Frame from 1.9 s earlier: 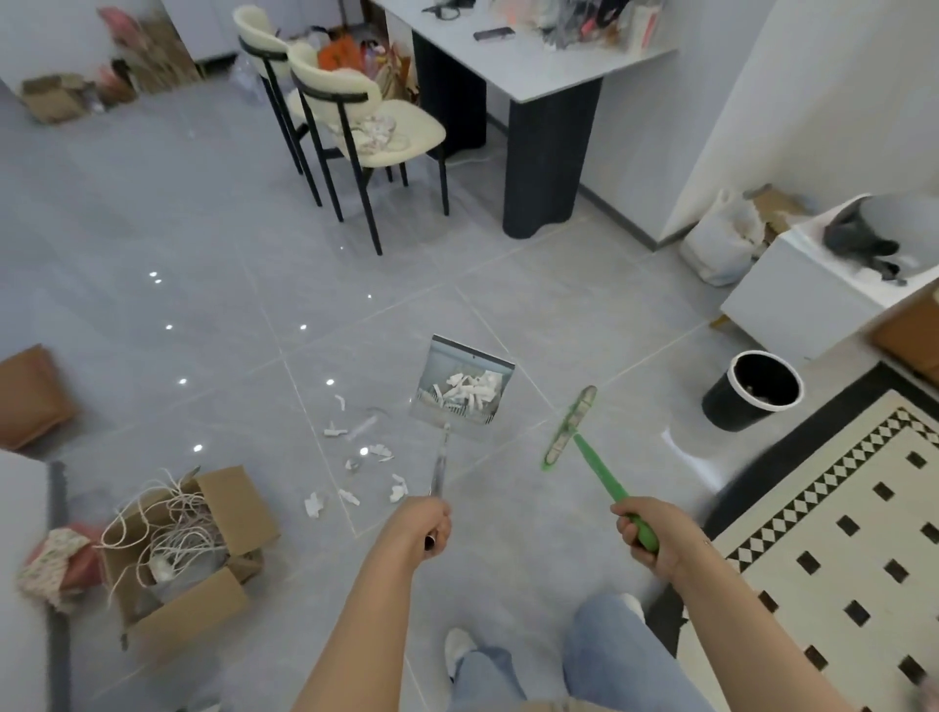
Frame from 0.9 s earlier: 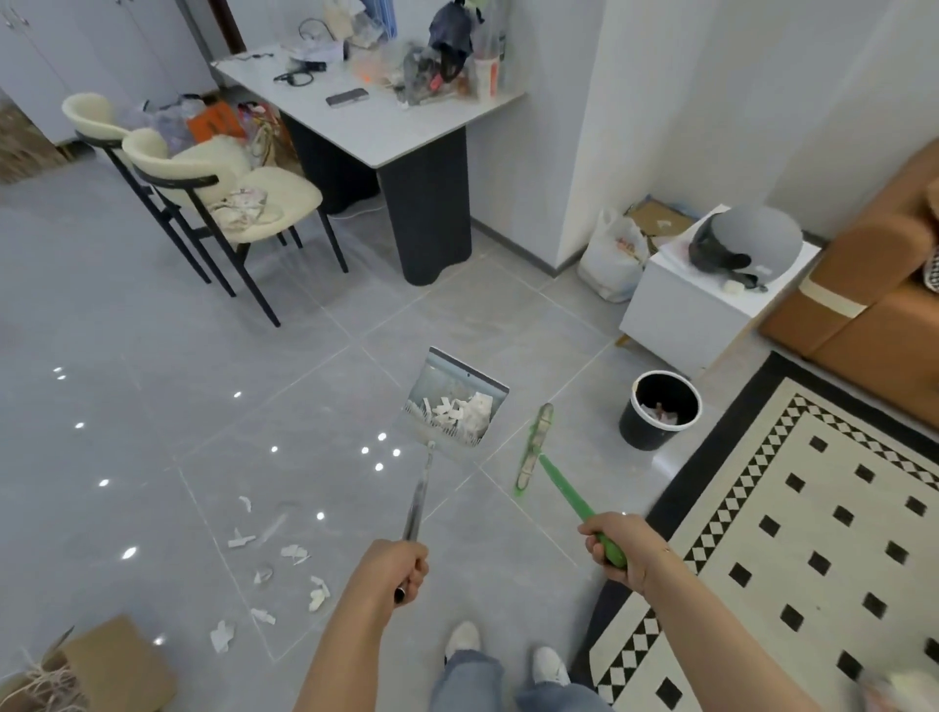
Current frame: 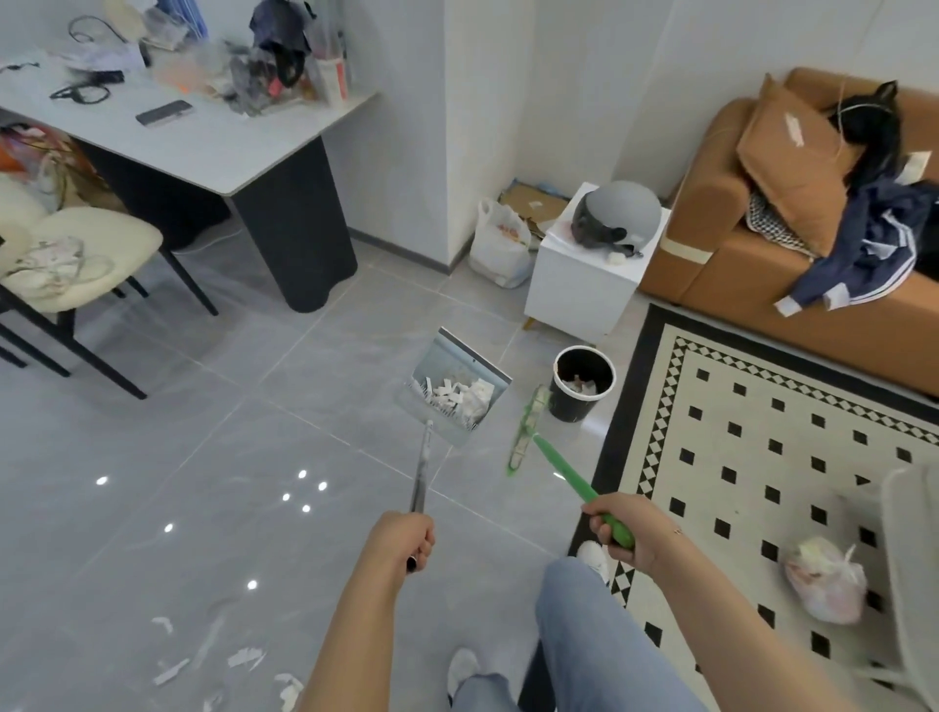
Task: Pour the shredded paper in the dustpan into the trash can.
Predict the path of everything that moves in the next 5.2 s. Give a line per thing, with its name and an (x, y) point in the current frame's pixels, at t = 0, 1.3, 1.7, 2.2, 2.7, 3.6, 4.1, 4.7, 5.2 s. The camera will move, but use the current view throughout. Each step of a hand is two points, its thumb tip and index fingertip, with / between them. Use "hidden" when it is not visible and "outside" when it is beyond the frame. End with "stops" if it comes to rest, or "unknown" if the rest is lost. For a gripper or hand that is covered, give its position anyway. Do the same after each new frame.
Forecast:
long-handled grey dustpan: (458, 383) (697, 299) (690, 265) (738, 258) (759, 262) (753, 268) (753, 261) (758, 254) (764, 231)
green broom: (530, 432) (758, 364) (738, 305) (775, 282) (800, 286) (809, 290) (805, 288) (811, 292) (808, 305)
larger bunch of shredded paper: (458, 396) (573, 362) (574, 347) (589, 355) (603, 356) (605, 355) (605, 365) stops
left hand: (422, 541)/(430, 539) (669, 381)/(684, 375) (670, 339)/(677, 334) (753, 318)/(748, 321) (794, 332)/(808, 337) (812, 352)/(828, 354) (818, 346)/(834, 349) (820, 342)/(845, 347) (818, 318)/(836, 318)
right hand: (583, 516)/(585, 516) (800, 404)/(802, 403) (791, 341)/(785, 345) (827, 294)/(826, 297) (844, 296)/(844, 299) (862, 299)/(852, 304) (858, 298)/(851, 304) (862, 301)/(854, 306) (847, 302)/(840, 306)

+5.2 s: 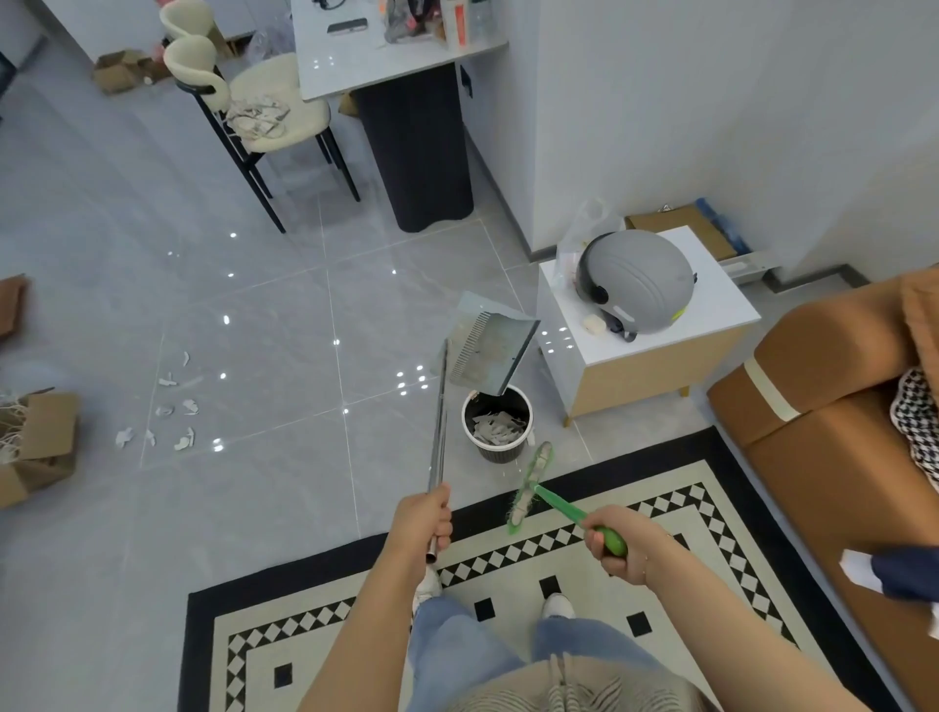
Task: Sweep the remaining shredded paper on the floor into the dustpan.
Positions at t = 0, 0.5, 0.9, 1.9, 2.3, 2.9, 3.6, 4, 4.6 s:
long-handled grey dustpan: (489, 345) (413, 354) (364, 381) (386, 418) (358, 427) (335, 433) (326, 363) (345, 269) (413, 243)
green broom: (531, 487) (481, 443) (455, 404) (480, 387) (430, 379) (354, 432) (406, 400) (416, 369) (472, 329)
black trash can with white rim: (497, 423) (495, 419) (483, 393) (462, 352) stops
left hand: (450, 488)/(452, 502) (368, 475)/(365, 484) (337, 493)/(331, 500) (359, 465)/(348, 463) (325, 447)/(315, 440) (307, 456)/(296, 447) (281, 432)/(267, 430) (328, 372)/(321, 372) (399, 355)/(403, 367)
right hand: (584, 532)/(580, 530) (533, 474)/(533, 472) (498, 429)/(500, 423) (499, 446)/(501, 449) (484, 423)/(487, 429) (424, 460)/(429, 464) (428, 449)/(428, 446) (453, 412)/(454, 407) (501, 384)/(501, 382)

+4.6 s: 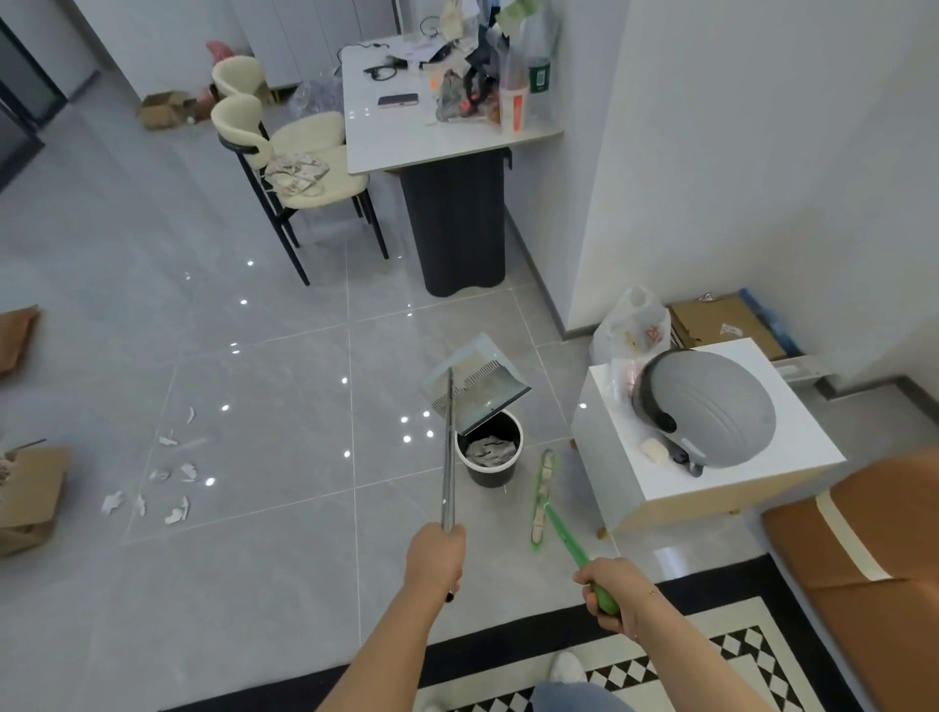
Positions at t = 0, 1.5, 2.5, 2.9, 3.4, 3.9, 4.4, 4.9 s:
long-handled grey dustpan: (478, 385) (236, 462) outside outside outside outside outside outside
green broom: (544, 501) (347, 524) (32, 432) outside outside (22, 364) outside outside
smaller bunch of shredded paper: (160, 477) (160, 477) (160, 477) (160, 477) (160, 477) (133, 474) (106, 470) (83, 485)
left hand: (454, 528)/(458, 544) (196, 570)/(188, 567) outside outside outside outside outside outside
right hand: (583, 586)/(583, 584) (408, 576)/(407, 570) (101, 449)/(111, 450) (45, 406)/(53, 408) (25, 361)/(43, 363) (49, 380)/(65, 383) outside/(20, 384) outside

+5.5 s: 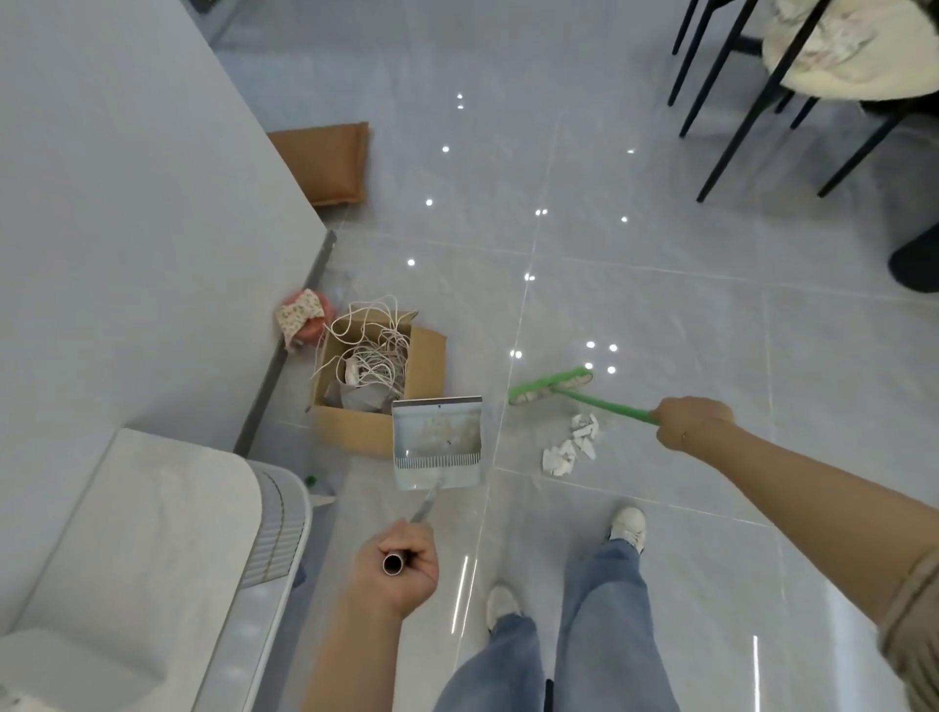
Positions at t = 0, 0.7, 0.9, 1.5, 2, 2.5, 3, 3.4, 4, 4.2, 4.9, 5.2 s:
long-handled grey dustpan: (437, 440) (476, 427) (513, 433) (500, 498) (519, 497) (510, 497) (486, 521) (482, 524) (472, 520) (471, 526) (468, 527) (465, 533)
green broom: (552, 386) (592, 400) (634, 397) (619, 412) (630, 418) (615, 443) (621, 497) (534, 510) (536, 446) (539, 492) (523, 508) (501, 516)
smaller bunch of shredded paper: (572, 443) (581, 463) (581, 463) (581, 463) (581, 463) (568, 486) (560, 494) (509, 494) (505, 490) (502, 505) (491, 506) (458, 521)
left hand: (412, 526)/(403, 534) (483, 500)/(473, 509) (492, 514)/(482, 515) (486, 549)/(463, 543) (480, 526)/(466, 518) (450, 497)/(450, 502) (410, 551)/(423, 544) (408, 556)/(399, 541) (404, 553)/(406, 536) (406, 556)/(409, 532) (408, 559)/(402, 540) (393, 567)/(401, 555)
right hand: (669, 421)/(660, 417) (720, 474)/(697, 466) (717, 484)/(702, 478) (730, 519)/(709, 504) (714, 507)/(697, 499) (752, 536)/(723, 513) (671, 609)/(657, 606) (675, 607)/(657, 588) (611, 526)/(607, 518) (631, 535)/(627, 524) (584, 625)/(571, 611) (641, 615)/(624, 592)

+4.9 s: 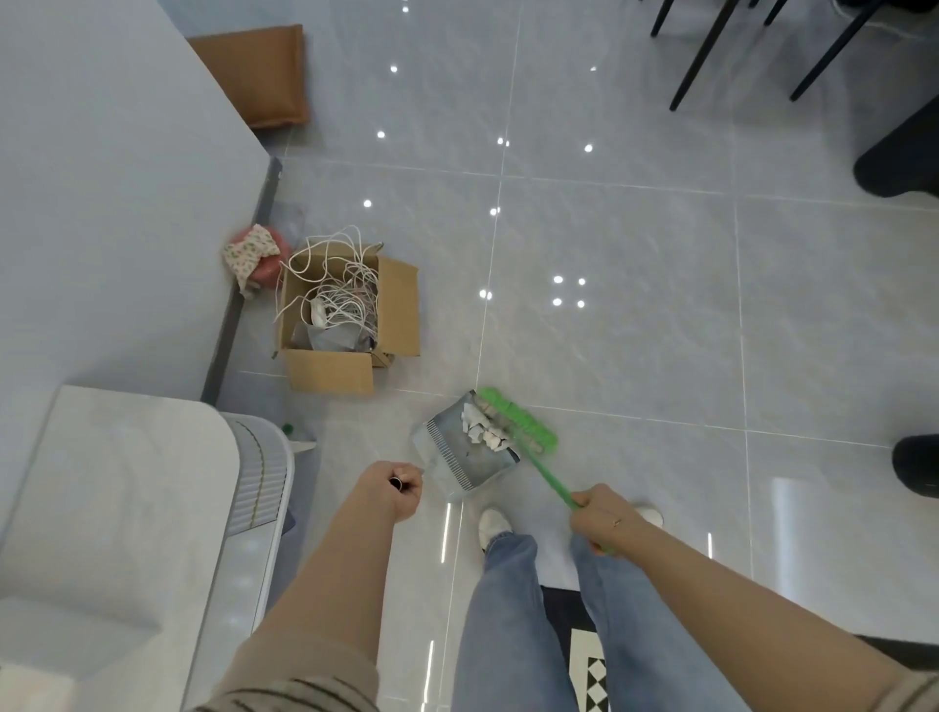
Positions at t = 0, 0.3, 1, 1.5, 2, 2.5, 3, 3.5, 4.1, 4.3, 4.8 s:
long-handled grey dustpan: (465, 445) (461, 453) (453, 468) (453, 468) (452, 472) (413, 458) (405, 442) (410, 462) (470, 483) (523, 486) (790, 635)
green broom: (518, 423) (497, 431) (470, 464) (517, 394) (478, 463) (495, 339) (449, 412) (484, 402) (567, 466) (613, 505) (913, 706)
smaller bunch of shredded paper: (483, 427) (451, 444) (445, 473) (445, 469) (449, 468) (408, 458) (403, 447) (407, 460) (461, 474) (508, 469) (696, 538)
left hand: (405, 482)/(397, 463) (390, 492)/(396, 481) (393, 524)/(390, 518) (397, 526)/(393, 516) (395, 528)/(396, 515) (357, 517)/(336, 511) (351, 502)/(335, 493) (377, 524)/(365, 513) (453, 549)/(448, 558) (473, 559)/(483, 567) outside
right hand: (587, 524)/(571, 515) (644, 507)/(624, 490) (585, 516)/(578, 509) (594, 468)/(583, 461) (640, 514)/(610, 492) (582, 397)/(571, 388) (540, 456)/(535, 455) (587, 499)/(570, 476) (650, 578)/(658, 582) (695, 608)/(707, 614) outside

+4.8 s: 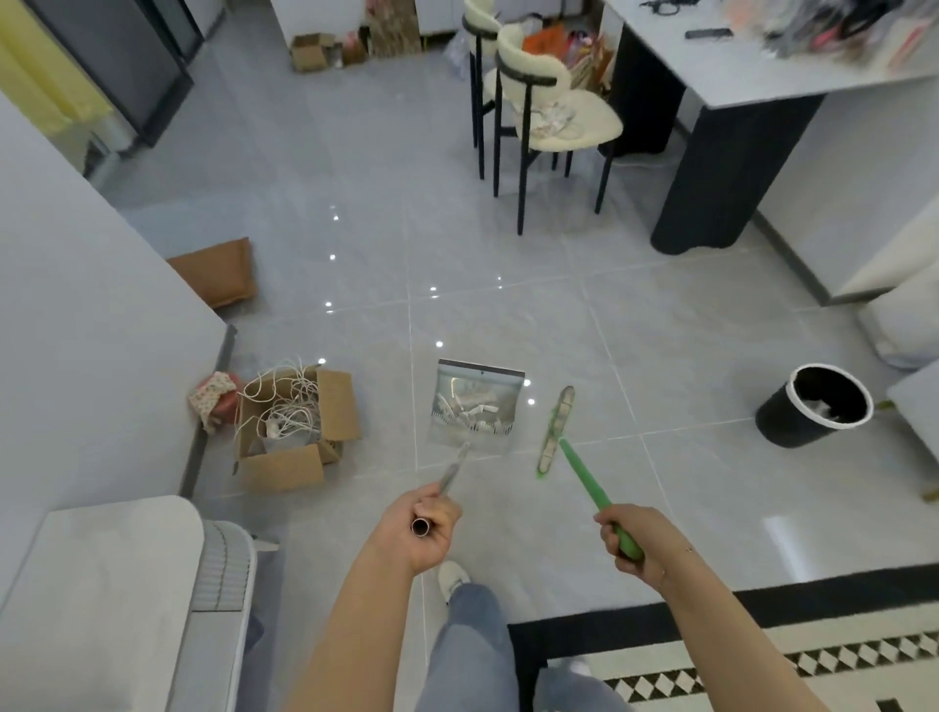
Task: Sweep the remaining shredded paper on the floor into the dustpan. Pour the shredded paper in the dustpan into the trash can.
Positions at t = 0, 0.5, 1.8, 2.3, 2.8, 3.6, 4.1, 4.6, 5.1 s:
long-handled grey dustpan: (475, 404) (564, 403) outside outside outside outside outside outside outside
green broom: (558, 432) (629, 472) outside outside outside outside outside outside outside
smaller bunch of shredded paper: (472, 411) (557, 415) outside outside outside outside outside outside outside
left hand: (443, 487)/(442, 488) (501, 480)/(487, 485) (921, 454)/(931, 454) outside outside outside outside outside outside
right hand: (597, 524)/(599, 523) (663, 578)/(668, 582) outside outside outside outside outside outside outside

